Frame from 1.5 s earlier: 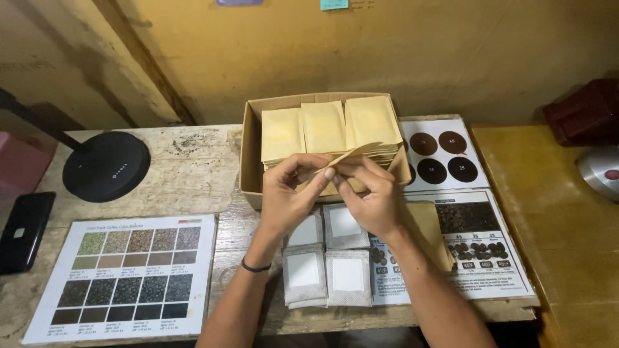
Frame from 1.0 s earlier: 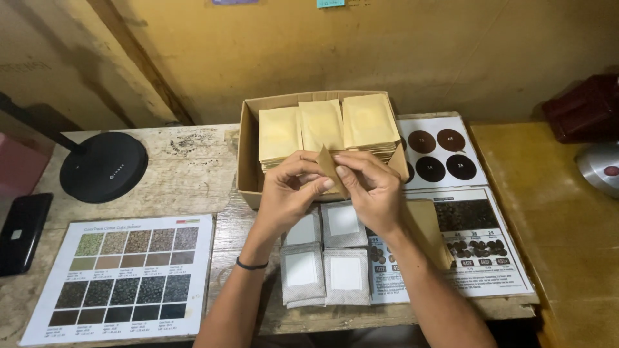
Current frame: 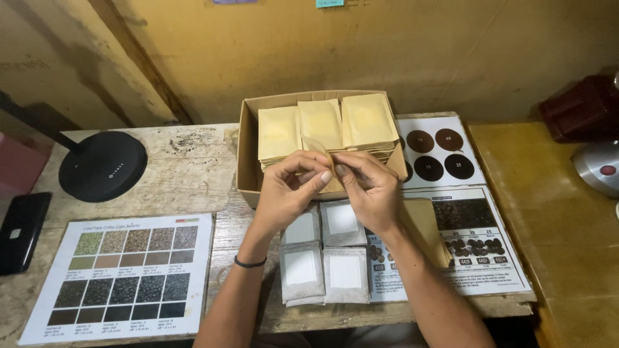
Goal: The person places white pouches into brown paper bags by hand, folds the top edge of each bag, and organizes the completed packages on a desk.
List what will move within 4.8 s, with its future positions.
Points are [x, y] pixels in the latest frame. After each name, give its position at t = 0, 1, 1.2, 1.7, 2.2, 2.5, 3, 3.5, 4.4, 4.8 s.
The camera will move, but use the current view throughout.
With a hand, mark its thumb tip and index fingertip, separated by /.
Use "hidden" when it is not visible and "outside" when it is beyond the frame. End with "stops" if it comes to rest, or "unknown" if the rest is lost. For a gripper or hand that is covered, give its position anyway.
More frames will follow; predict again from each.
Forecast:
brown paper bag: [326, 159] [325, 162] [324, 161] [322, 160] [324, 162] [322, 163] [324, 155] [327, 158] [331, 153] [301, 157]
left hand: [333, 177]/[331, 171] [333, 172]/[330, 172] [330, 170]/[329, 171] [328, 171]/[327, 169] [328, 171]/[326, 172] [332, 172]/[332, 171] [288, 147]/[288, 151] [290, 151]/[291, 154] [290, 154]/[293, 161] [266, 141]/[274, 137]
right hand: [339, 164]/[333, 155] [336, 164]/[329, 158] [337, 163]/[330, 159] [335, 166]/[328, 160] [337, 173]/[332, 160] [348, 171]/[339, 158] [363, 155]/[369, 152] [357, 153]/[359, 162] [370, 145]/[366, 147] [320, 185]/[319, 184]

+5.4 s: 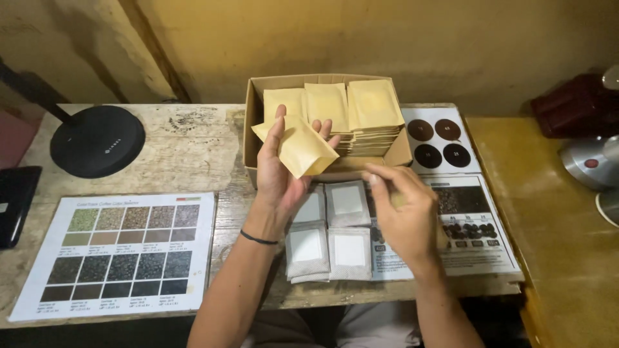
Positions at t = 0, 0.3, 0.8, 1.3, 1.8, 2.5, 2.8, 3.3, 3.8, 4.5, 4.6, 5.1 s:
brown paper bag: [296, 144] [301, 145] [297, 144] [287, 139] [269, 131] [283, 133] [287, 134] [292, 135] [314, 116] [282, 135] [282, 135] [288, 142]
white filter pouch: [347, 203] [347, 203] [347, 199] [361, 178] [326, 162] [330, 169] [332, 172] [335, 174] [354, 159] [320, 163] [318, 164] [310, 162]
left hand: [283, 118]/[284, 109] [287, 120]/[287, 106] [283, 119]/[283, 103] [268, 114]/[270, 101] [249, 113]/[239, 95] [264, 112]/[264, 94] [271, 111]/[276, 93] [283, 116]/[267, 91] [298, 119]/[263, 85] [269, 114]/[301, 105] [265, 118]/[257, 102] [268, 119]/[266, 104]
right hand: [373, 179]/[366, 171] [349, 208]/[372, 189] [341, 208]/[364, 193] [367, 169]/[374, 153] [325, 146]/[321, 140] [328, 152]/[321, 150] [329, 152]/[322, 152] [326, 153]/[320, 148] [344, 149]/[350, 141] [332, 163]/[324, 162] stops

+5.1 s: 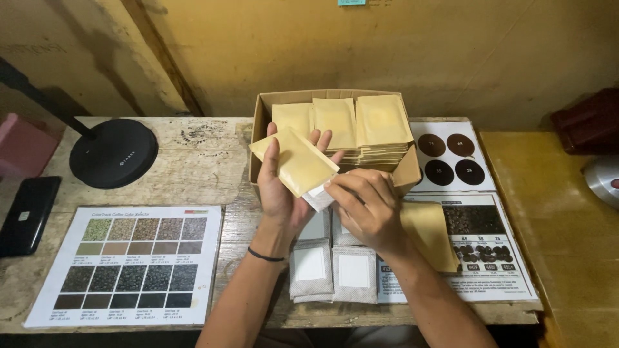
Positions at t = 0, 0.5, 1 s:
left hand: [275, 140]/[275, 123] [278, 139]/[282, 126] [282, 139]/[288, 126]

